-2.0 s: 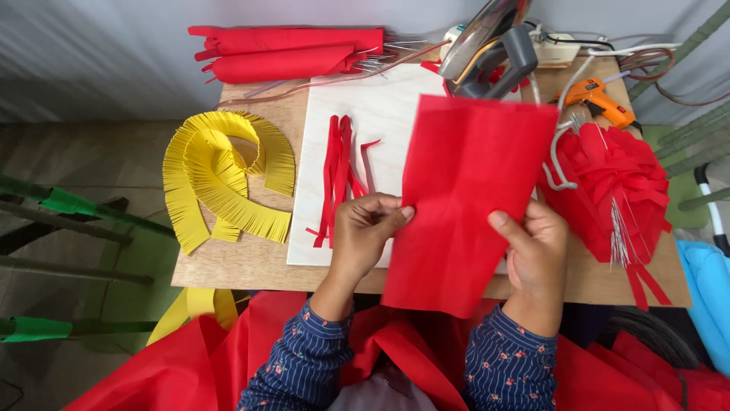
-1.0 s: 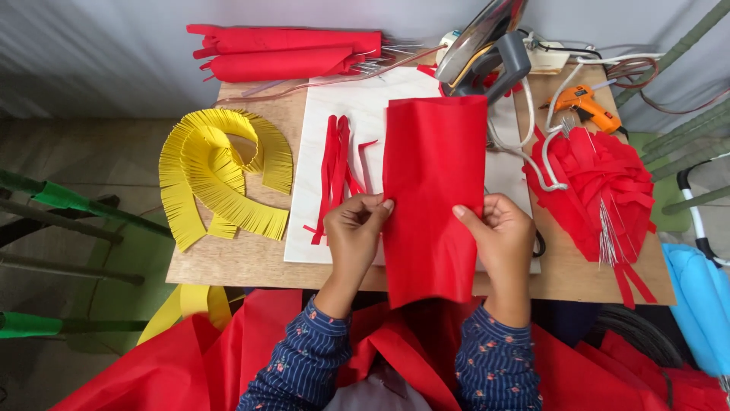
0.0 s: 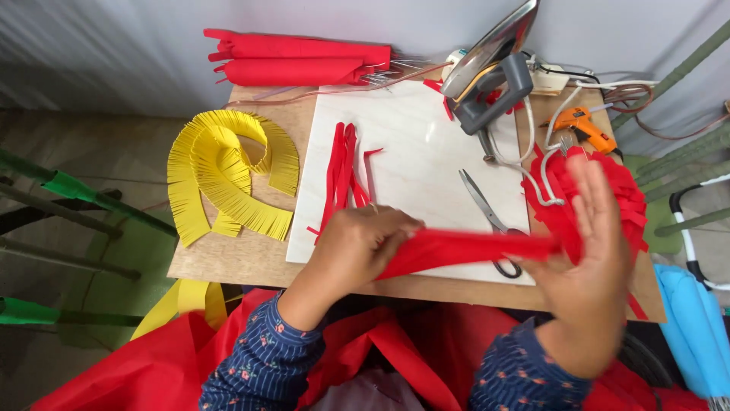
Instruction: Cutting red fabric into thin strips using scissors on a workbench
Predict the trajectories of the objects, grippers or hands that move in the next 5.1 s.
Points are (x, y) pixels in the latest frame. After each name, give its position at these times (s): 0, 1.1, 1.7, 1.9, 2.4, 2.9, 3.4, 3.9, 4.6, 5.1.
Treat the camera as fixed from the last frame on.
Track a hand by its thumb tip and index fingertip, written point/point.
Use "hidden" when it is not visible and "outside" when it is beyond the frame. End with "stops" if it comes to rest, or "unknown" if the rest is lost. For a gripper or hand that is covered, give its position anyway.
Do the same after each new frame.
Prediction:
folded red fabric piece: (468, 248) (457, 253) (444, 252) (443, 251) (452, 251) (433, 282) (431, 282) (442, 272) (426, 266) (419, 244)
left hand: (405, 227)/(416, 228) (362, 248)/(366, 248) (353, 221)/(358, 220) (348, 216)/(349, 222) (376, 247)/(371, 232) (346, 246)/(348, 245) (355, 260)/(341, 254) (351, 283)/(364, 251) (450, 279)/(452, 266) (438, 259)/(430, 246)
right hand: (505, 254)/(590, 165) (528, 252)/(549, 272) (515, 255)/(525, 263) (513, 257)/(520, 254) (518, 250)/(521, 239) (515, 293)/(512, 289) (549, 292)/(518, 304) (517, 277)/(521, 247) (457, 222)/(481, 172) (440, 208)/(451, 205)

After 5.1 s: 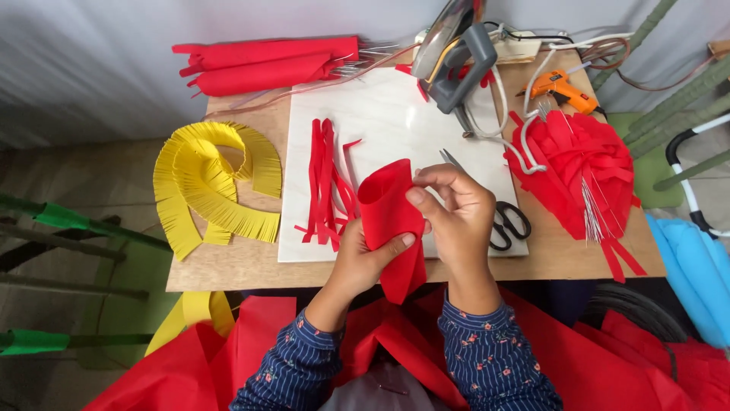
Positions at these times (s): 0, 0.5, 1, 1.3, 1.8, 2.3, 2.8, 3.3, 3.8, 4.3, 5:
folded red fabric piece: (395, 226) (392, 231) (392, 245) (403, 250) (412, 244) (385, 218) (408, 228) (440, 258) (442, 286) (425, 310) (426, 300)
left hand: (416, 239)/(408, 227) (412, 247)/(406, 229) (368, 195)/(368, 189) (378, 195)/(378, 196) (405, 188)/(405, 191) (352, 160)/(353, 163) (361, 169)/(363, 161) (384, 199)/(384, 183) (360, 238)/(357, 227) (413, 306)/(417, 265) (441, 282)/(429, 276)
right hand: (409, 188)/(420, 184) (399, 198)/(416, 193) (403, 199)/(422, 193) (410, 196)/(420, 178) (428, 190)/(433, 194) (409, 241)/(415, 264) (454, 256)/(452, 259) (482, 271)/(478, 270) (510, 300)/(511, 296) (450, 305)/(446, 300) (501, 281)/(499, 269)

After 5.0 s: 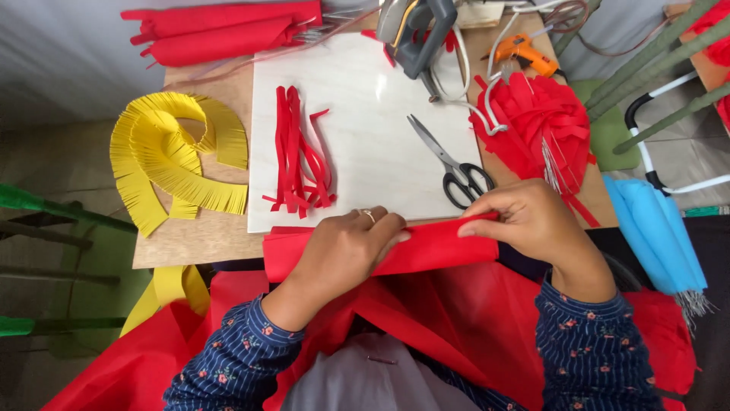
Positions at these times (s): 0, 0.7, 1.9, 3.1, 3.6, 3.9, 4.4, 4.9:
folded red fabric piece: (394, 251) (391, 229) (398, 230) (372, 239) (384, 253) (398, 249) (410, 243) (409, 251)
left hand: (405, 231)/(395, 227) (389, 218)/(386, 214) (397, 212)/(400, 214) (310, 248)/(301, 241) (298, 281)/(295, 284) (335, 242)/(362, 235) (382, 239)/(371, 220) (394, 247)/(390, 235)
right hand: (465, 230)/(463, 219) (468, 217)/(478, 221) (478, 206)/(482, 160) (458, 191)/(469, 176) (446, 194)/(452, 187) (396, 256)/(394, 259) (430, 266)/(422, 257) (424, 259)/(440, 250)

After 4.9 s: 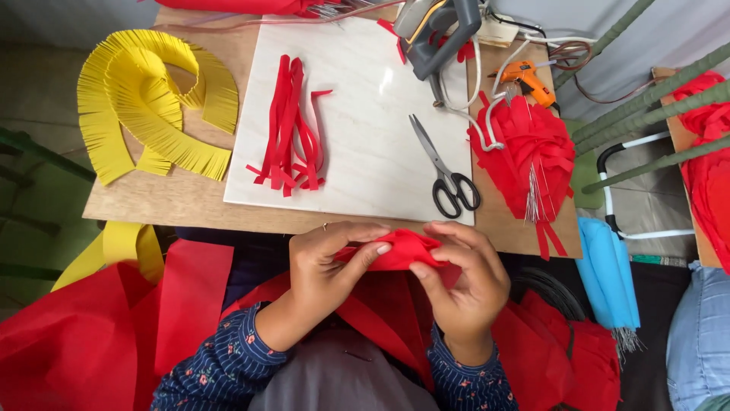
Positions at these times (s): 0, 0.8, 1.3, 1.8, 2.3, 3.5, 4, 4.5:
folded red fabric piece: (401, 251) (401, 257) (393, 271) (393, 263) (389, 262) (370, 267) (359, 269) (354, 255)
left hand: (387, 245)/(385, 231) (391, 249)/(386, 238) (392, 262)/(391, 252) (393, 252)/(387, 244) (396, 250)/(389, 241) (392, 247)/(385, 235) (398, 247)/(394, 235) (357, 249)/(346, 239)
right hand: (417, 261)/(433, 255) (446, 258)/(446, 255) (437, 262)/(444, 252) (440, 257)/(442, 252) (434, 255)/(430, 252) (407, 255)/(415, 251) (397, 229)/(402, 244) (441, 211)/(439, 234)

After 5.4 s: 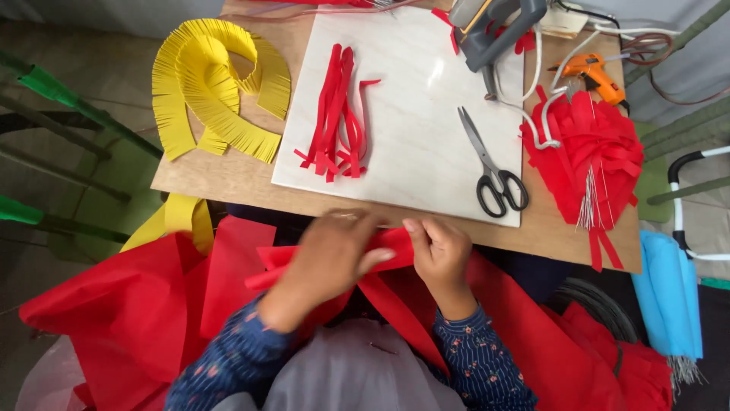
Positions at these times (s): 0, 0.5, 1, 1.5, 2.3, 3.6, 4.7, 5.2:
folded red fabric piece: (354, 257) (367, 224) (376, 208) (383, 194) stops
black-handled scissors: (489, 167) (489, 167) (489, 167) (489, 167) (489, 167) (489, 167) (484, 286) (459, 279)
left hand: (389, 251)/(381, 220) (432, 204)/(421, 202) (438, 190)/(432, 186) (445, 174)/(437, 171) (444, 171)/(435, 173) (441, 173)/(436, 172) (444, 176)/(443, 179) (443, 176)/(441, 180)
right hand: (409, 215)/(418, 242) (449, 191)/(448, 216) (453, 188)/(459, 210) (456, 197)/(458, 203) (455, 202)/(457, 197) (469, 225)/(468, 211) (468, 324)/(469, 284) (453, 298)/(449, 277)

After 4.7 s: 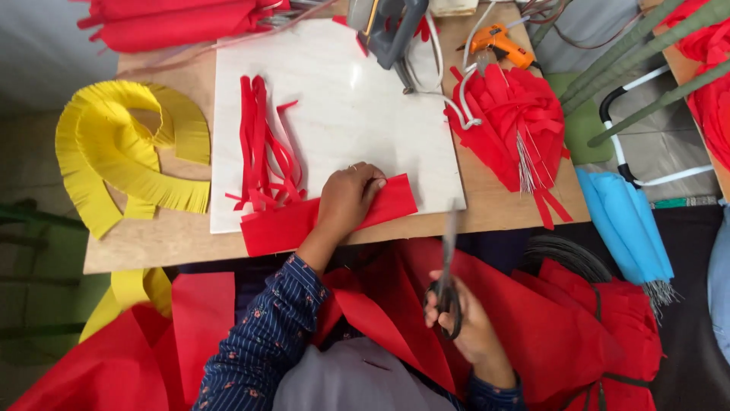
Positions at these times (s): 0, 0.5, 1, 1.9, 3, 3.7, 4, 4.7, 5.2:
black-handled scissors: (446, 277) (422, 277) (419, 257) (417, 250) (418, 248) (419, 247) (419, 248) (415, 237) (415, 236)
right hand: (439, 319)/(434, 278) (420, 298)/(413, 276) (413, 273)/(410, 259) (409, 269)/(408, 254) (411, 273)/(412, 260) (412, 271)/(413, 262) (413, 274)/(414, 263) (410, 263)/(409, 250) (409, 260)/(409, 249)

